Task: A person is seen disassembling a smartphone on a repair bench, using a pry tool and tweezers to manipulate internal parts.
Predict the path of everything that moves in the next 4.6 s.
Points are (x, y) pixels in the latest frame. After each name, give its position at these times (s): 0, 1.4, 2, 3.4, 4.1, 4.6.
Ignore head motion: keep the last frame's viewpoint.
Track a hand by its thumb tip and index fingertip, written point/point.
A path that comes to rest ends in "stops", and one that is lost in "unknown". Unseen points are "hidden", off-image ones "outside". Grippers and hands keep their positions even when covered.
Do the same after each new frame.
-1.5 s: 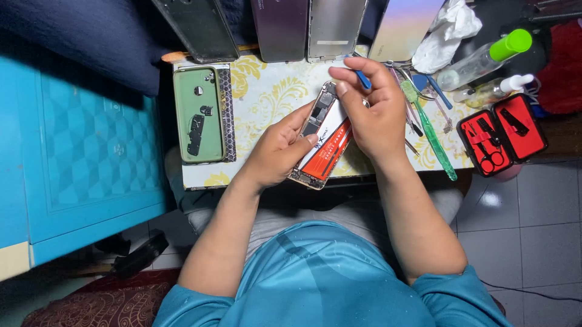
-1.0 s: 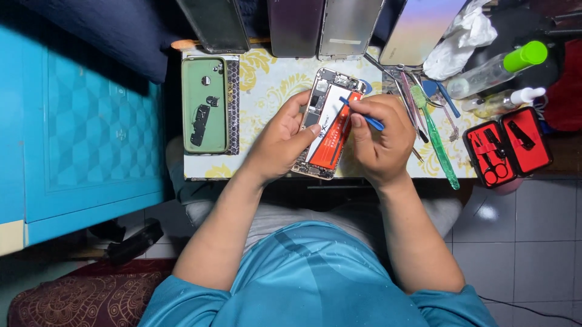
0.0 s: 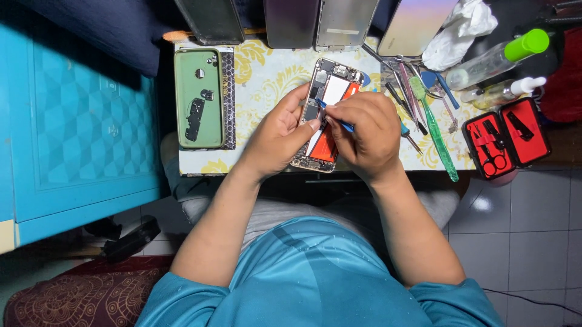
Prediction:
blue plastic pry tool: (340, 119) (335, 118) (330, 117) (329, 116) (331, 119) (355, 112)
left hand: (319, 122)/(321, 79) (321, 127)/(324, 82) (319, 123)/(321, 77) (319, 123)/(322, 76) (315, 121)/(315, 82) (300, 106)/(311, 91)
right hand: (330, 116)/(328, 110) (329, 115)/(335, 118) (325, 116)/(332, 122) (328, 115)/(334, 122) (330, 118)/(336, 122) (346, 108)/(354, 110)

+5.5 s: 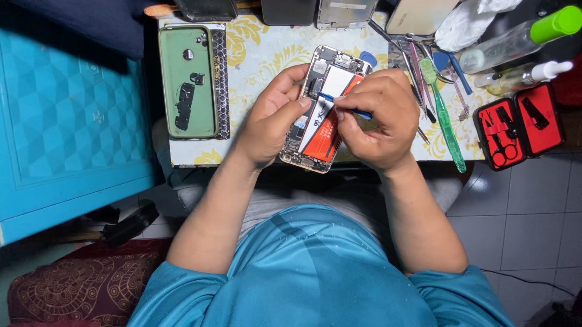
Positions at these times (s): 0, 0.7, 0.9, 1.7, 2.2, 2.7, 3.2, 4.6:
opened smartphone with red and white battery: (324, 109) (324, 108) (324, 109) (324, 107) (324, 109) (323, 105) (297, 93) (325, 75)
blue plastic pry tool: (347, 107) (342, 107) (341, 109) (345, 98) (345, 103) (350, 98) (360, 76) (359, 101)
left hand: (306, 99)/(317, 70) (307, 91)/(318, 64) (308, 92)/(319, 66) (309, 92)/(319, 65) (310, 94)/(318, 68) (306, 90)/(315, 65) (268, 72)/(274, 59) (316, 114)/(286, 68)
right hand: (337, 104)/(337, 104) (339, 107)/(331, 103) (337, 109)/(331, 105) (343, 99)/(337, 94) (341, 102)/(333, 99) (351, 101)/(342, 90) (349, 89)/(348, 77) (362, 108)/(366, 103)

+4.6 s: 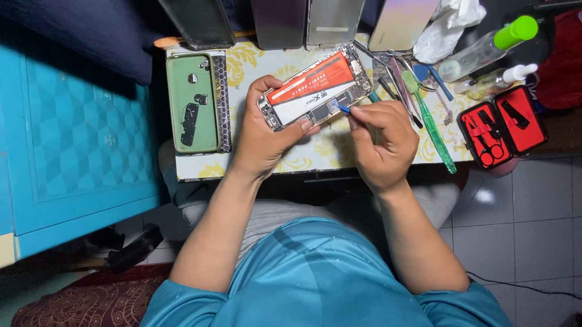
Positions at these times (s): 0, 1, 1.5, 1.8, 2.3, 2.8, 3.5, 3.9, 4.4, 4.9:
opened smartphone with red and white battery: (315, 89) (314, 92) (321, 101) (317, 97) (318, 96) (322, 100) (314, 90) (312, 87) (317, 95) (318, 97)
blue plastic pry tool: (346, 110) (320, 119) (321, 123) (321, 123) (323, 124) (323, 120) (323, 114) (338, 116) (324, 120) (333, 114)
left hand: (309, 124)/(280, 85) (309, 125)/(283, 90) (312, 132)/(299, 99) (312, 125)/(295, 93) (315, 126)/(294, 91) (314, 130)/(301, 98) (314, 123)/(291, 87) (312, 120)/(279, 88) (298, 109)/(284, 89) (282, 102)/(284, 86)
right hand: (350, 116)/(353, 112) (337, 115)/(328, 119) (336, 119)/(327, 117) (335, 126)/(329, 124) (337, 127)/(332, 123) (341, 124)/(324, 118) (340, 123)/(331, 115) (348, 133)/(346, 122) (334, 128)/(330, 121) (344, 127)/(341, 117)

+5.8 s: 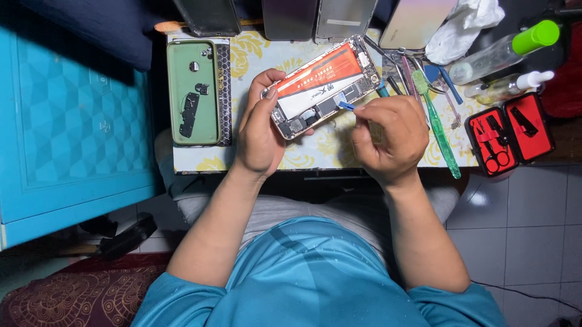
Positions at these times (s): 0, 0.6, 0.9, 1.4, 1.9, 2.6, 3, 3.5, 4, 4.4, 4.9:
opened smartphone with red and white battery: (320, 88) (318, 84) (315, 80) (314, 81) (322, 89) (310, 89) (298, 102) (291, 109) (285, 106) (286, 105) (289, 110)
blue plastic pry tool: (349, 107) (372, 103) (373, 99) (367, 82) stops
left hand: (273, 89)/(282, 75) (277, 91)/(277, 74) (272, 88)/(271, 74) (272, 88)/(270, 75) (284, 95)/(275, 91) (305, 107)/(290, 68) (308, 112)/(286, 74) (307, 110)/(296, 78) (290, 102)/(284, 74) (291, 104)/(290, 76) (302, 106)/(292, 76)
right hand: (361, 113)/(354, 112) (388, 113)/(378, 109) (373, 101)/(368, 96) (364, 98)/(362, 95) (361, 101)/(362, 100) (336, 117)/(340, 92) (335, 121)/(331, 96) (339, 117)/(335, 99) (349, 108)/(343, 97) (349, 107)/(342, 99) (353, 114)/(346, 111)

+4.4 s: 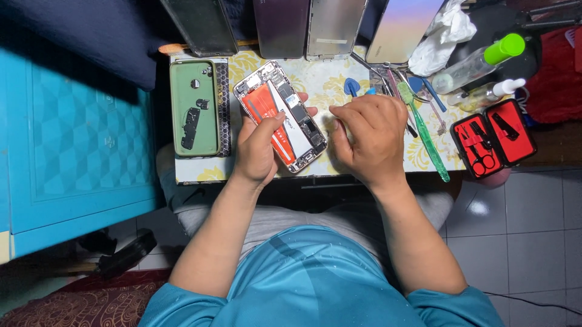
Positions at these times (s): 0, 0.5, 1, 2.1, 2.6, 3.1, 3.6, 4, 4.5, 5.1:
opened smartphone with red and white battery: (280, 117) (283, 121) (283, 121) (290, 121) (288, 123) (283, 126) (288, 130) (292, 127) stops
left hand: (285, 116)/(284, 91) (295, 117)/(285, 91) (295, 112)/(281, 89) (285, 105)/(245, 94) (285, 106)/(270, 88) (284, 107)/(271, 91) (294, 113)/(279, 90) (296, 106)/(283, 83) (300, 108)/(289, 82) (302, 109)/(288, 80)
right hand: (339, 117)/(332, 110) (342, 123)/(336, 121) (342, 144)/(339, 149) outside unknown

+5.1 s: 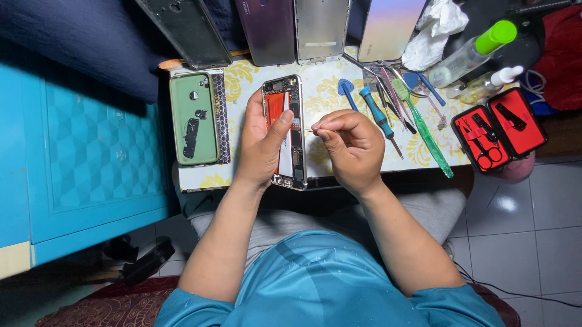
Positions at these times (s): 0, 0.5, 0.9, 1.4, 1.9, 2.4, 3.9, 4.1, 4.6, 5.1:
thin metal SIM ejector pin: (309, 131) (310, 130) (312, 128) (314, 125) (316, 125) (315, 128) (318, 123) (316, 127) stops
left hand: (289, 113)/(277, 85) (289, 112)/(277, 86) (291, 113)/(276, 86) (287, 111)/(271, 86) (290, 115)/(267, 89) stops
right hand: (320, 129)/(326, 131) (320, 128)/(326, 131) (318, 129)/(326, 131) (322, 121)/(326, 125) (325, 120)/(323, 124) (324, 120)/(320, 123) (327, 118)/(344, 125) stops

